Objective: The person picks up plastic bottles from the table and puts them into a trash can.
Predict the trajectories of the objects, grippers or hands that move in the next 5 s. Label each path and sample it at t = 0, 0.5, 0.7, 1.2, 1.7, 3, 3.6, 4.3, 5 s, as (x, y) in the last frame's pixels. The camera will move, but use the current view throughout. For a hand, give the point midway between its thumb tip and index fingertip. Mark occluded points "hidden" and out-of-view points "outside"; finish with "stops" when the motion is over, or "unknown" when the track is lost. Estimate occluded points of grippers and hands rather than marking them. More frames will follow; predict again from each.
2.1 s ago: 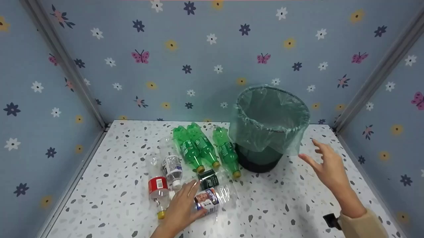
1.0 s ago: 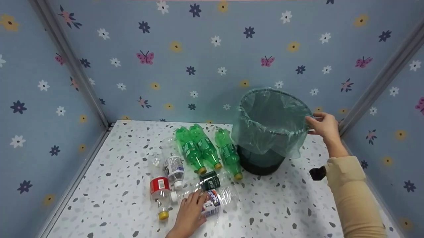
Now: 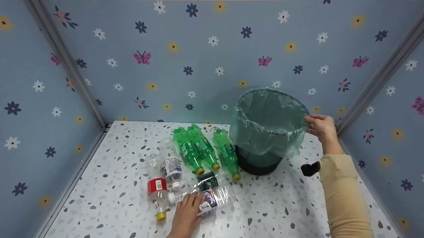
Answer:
clear bottle with white, blue and orange label: (208, 201) (208, 190) (211, 181) (224, 145) (244, 118) (261, 111) (276, 126) hidden hidden
left hand: (197, 202) (199, 192) (201, 184) (212, 146) (232, 118) (262, 109) (262, 103) (227, 123) (207, 160)

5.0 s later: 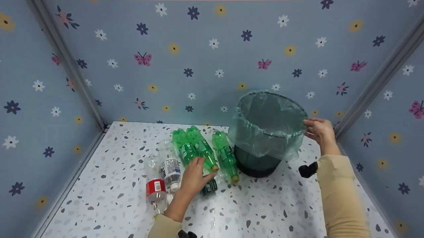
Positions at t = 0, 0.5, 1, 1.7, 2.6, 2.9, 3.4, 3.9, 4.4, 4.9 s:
clear bottle with dark green label: (209, 186) (209, 186) (206, 185) (208, 180) (219, 164) (228, 152) (247, 129) (261, 116) (273, 117) (278, 125)
left hand: (206, 161) (199, 180) (196, 183) (198, 179) (207, 163) (216, 152) (233, 128) (248, 114) (261, 112) (268, 119)

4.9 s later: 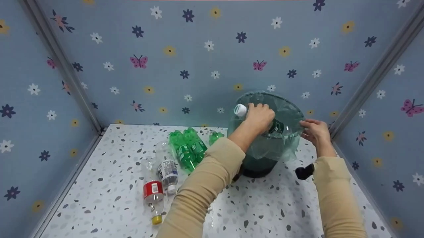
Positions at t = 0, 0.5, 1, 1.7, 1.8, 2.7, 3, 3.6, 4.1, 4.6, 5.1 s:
clear bottle with dark green label: (274, 125) (267, 140) stops
clear bottle with red label and yellow cap: (153, 190) (153, 190) (153, 190) (153, 190) (153, 190) (153, 190) (153, 190) (153, 188) (152, 189) (150, 182) (160, 167)
left hand: (264, 120) (265, 117) (250, 112) (211, 130) (205, 133) (158, 164) (150, 174) (146, 183) (147, 186) (146, 178) (154, 161)

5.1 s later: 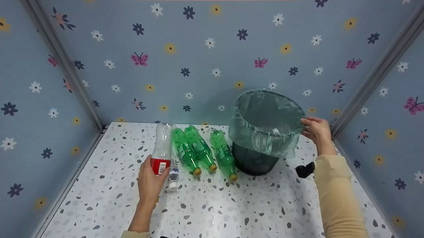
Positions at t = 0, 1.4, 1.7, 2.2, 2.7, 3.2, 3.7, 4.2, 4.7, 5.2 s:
clear bottle with red label and yellow cap: (160, 165) (212, 116) (226, 109) (249, 105) (263, 112) (267, 119) (271, 131) (276, 142) stops
left hand: (155, 159) (206, 111) (220, 104) (243, 100) (256, 111) (271, 115) (271, 107) (242, 105) (208, 115) (181, 130)

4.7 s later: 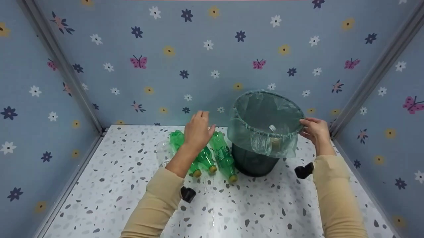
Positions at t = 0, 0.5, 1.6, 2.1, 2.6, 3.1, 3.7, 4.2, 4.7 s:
clear bottle with white and purple label: (163, 158) (163, 158) (169, 167) (168, 166) (168, 166) (167, 166) (171, 160) (182, 153) (196, 141)
left hand: (207, 116) (180, 132) (166, 162) (166, 167) (165, 168) (162, 166) (166, 159) (175, 150) (190, 139)

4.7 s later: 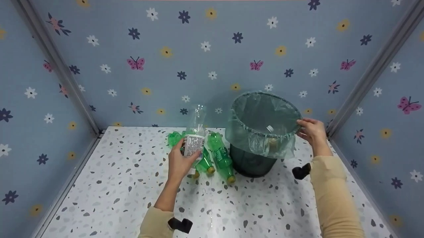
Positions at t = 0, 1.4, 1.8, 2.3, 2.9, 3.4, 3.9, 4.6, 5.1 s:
clear bottle with white and purple label: (194, 142) (237, 105) (251, 105) (256, 113) (250, 122) stops
left hand: (187, 141) (230, 103) (244, 103) (249, 101) (242, 95) (222, 99) (200, 118) (184, 143) (180, 153)

